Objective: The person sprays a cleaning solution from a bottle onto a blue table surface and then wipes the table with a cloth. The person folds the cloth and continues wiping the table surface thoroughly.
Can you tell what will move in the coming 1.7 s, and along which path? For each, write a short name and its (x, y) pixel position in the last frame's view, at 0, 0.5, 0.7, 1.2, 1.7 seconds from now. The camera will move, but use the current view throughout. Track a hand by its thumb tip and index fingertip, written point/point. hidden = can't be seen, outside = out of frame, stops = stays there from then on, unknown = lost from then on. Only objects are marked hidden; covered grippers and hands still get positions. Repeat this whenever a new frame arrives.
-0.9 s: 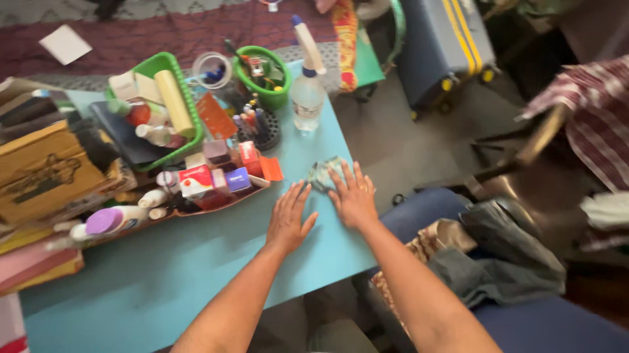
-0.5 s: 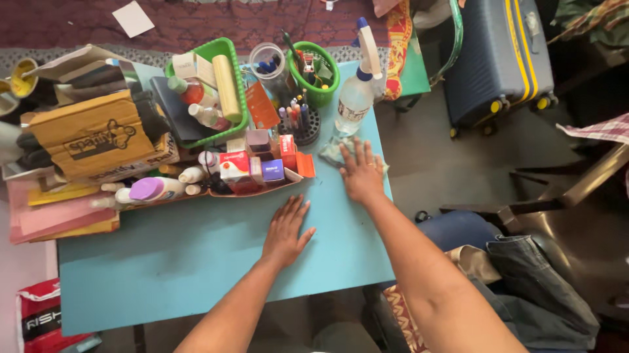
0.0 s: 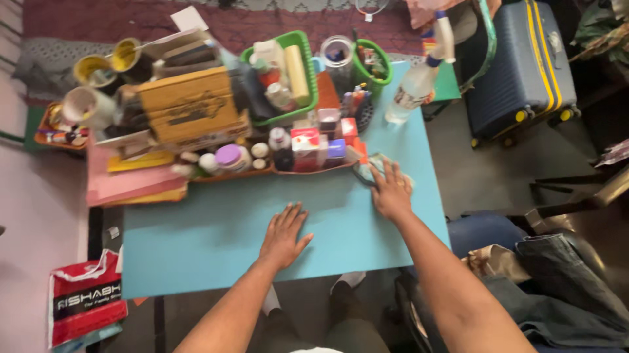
green patterned cloth: (378, 172) (294, 205) (218, 210) (170, 268) (187, 260)
left hand: (310, 236)/(304, 212) (181, 281)/(161, 254) (158, 296)/(133, 270) (163, 294)/(139, 270) (240, 263)/(245, 237)
right hand: (372, 191)/(372, 168) (279, 225)/(294, 195) (211, 236)/(220, 202) (183, 290)/(163, 272) (371, 266)/(375, 247)

